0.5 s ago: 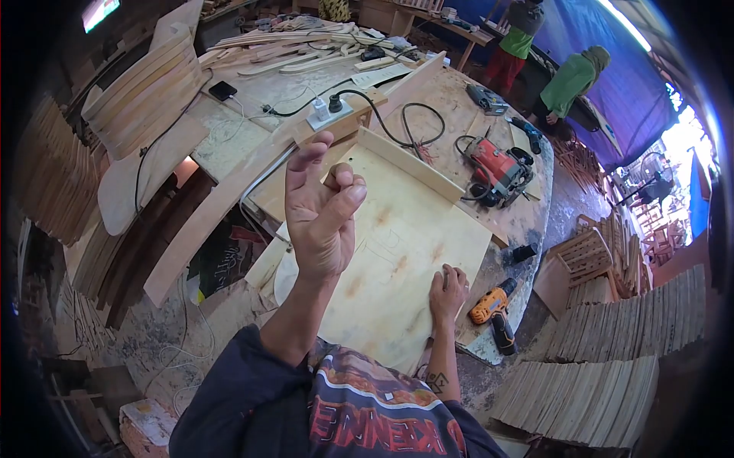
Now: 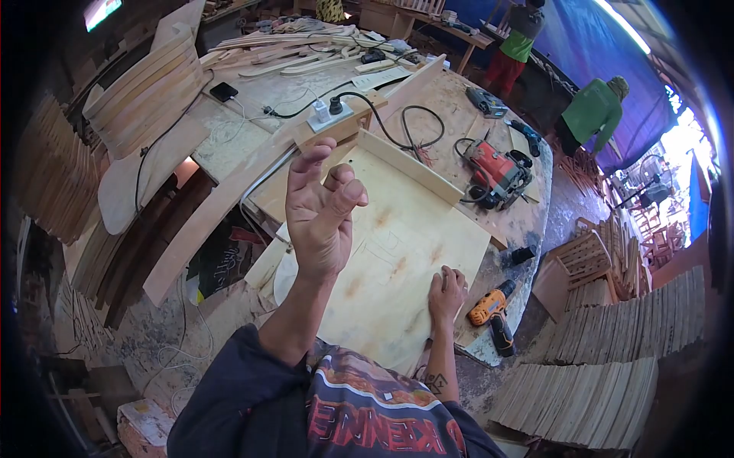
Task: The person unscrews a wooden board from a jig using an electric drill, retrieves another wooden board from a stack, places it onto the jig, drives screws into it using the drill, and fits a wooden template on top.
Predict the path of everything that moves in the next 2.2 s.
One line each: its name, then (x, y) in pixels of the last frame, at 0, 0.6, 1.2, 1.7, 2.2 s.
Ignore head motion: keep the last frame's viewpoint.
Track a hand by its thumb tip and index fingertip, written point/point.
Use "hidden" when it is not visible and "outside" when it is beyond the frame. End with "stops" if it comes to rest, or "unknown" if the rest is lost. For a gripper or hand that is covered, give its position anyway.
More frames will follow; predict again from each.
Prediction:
left hand: (353, 189)/(322, 148) (307, 168)/(328, 142) (287, 195)/(309, 213) outside (174, 253)/(176, 360)

